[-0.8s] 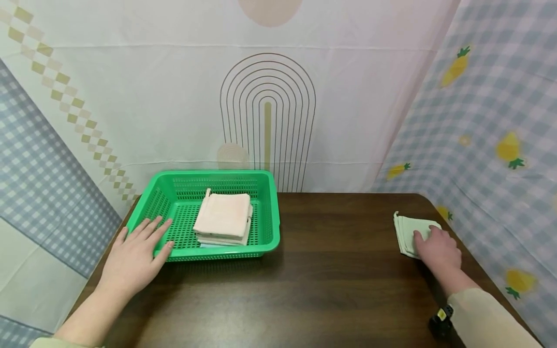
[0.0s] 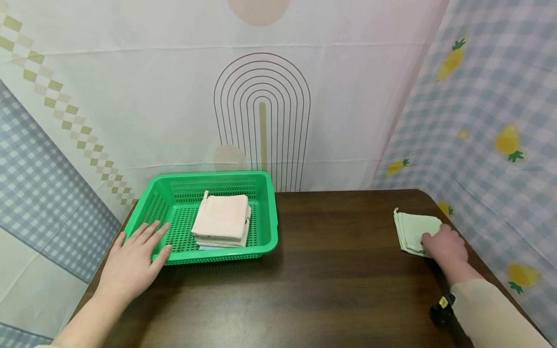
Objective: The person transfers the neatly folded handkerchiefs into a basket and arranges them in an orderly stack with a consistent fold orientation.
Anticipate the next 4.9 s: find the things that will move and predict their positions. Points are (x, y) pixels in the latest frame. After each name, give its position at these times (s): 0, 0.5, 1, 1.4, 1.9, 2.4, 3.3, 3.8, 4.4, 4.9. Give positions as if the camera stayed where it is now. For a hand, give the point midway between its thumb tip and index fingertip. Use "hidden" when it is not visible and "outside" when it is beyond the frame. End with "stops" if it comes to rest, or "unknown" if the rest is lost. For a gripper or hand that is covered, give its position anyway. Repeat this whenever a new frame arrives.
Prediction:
folded light green handkerchief: (420, 234) (420, 234) (420, 234) (420, 234) (417, 231) (414, 230) (406, 226) (396, 223) (384, 223) (376, 222)

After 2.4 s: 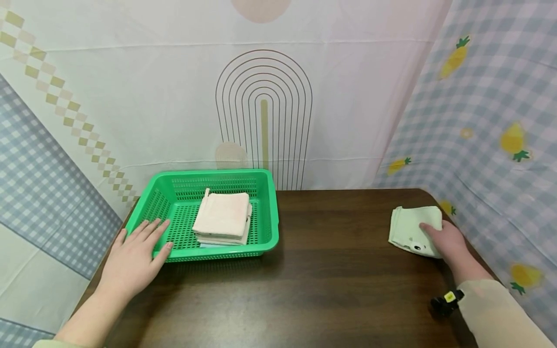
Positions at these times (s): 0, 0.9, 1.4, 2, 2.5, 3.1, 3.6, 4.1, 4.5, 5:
folded light green handkerchief: (416, 230) (408, 226) (397, 222) (386, 222) (378, 221) (367, 221) (363, 219) (359, 219) (356, 217) (350, 212)
right hand: (431, 223) (421, 214) (410, 208) (399, 207) (391, 204) (381, 204) (376, 203) (373, 202) (369, 200) (364, 194)

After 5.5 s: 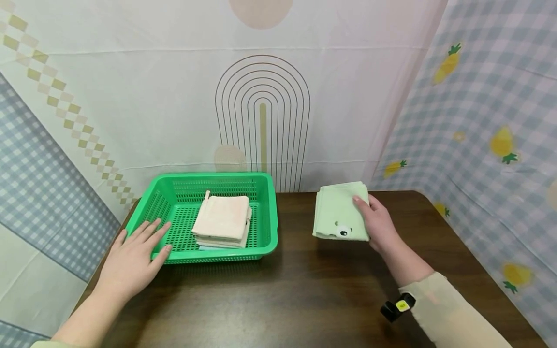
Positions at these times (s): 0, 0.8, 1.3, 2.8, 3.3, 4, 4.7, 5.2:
folded light green handkerchief: (340, 212) (325, 206) (317, 201) (273, 197) (254, 200) (229, 201) (219, 203) (216, 205)
right hand: (355, 194) (340, 190) (334, 183) (288, 179) (268, 182) (244, 182) (233, 185) (232, 189)

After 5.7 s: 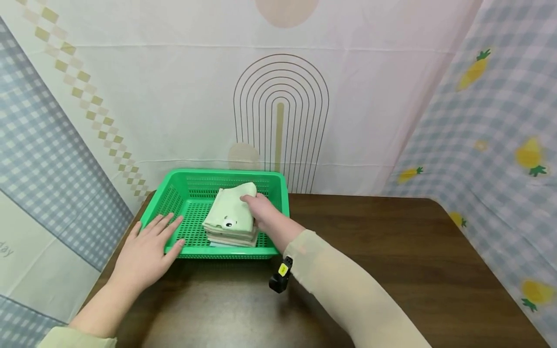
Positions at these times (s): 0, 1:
right hand: (245, 195) (261, 191)

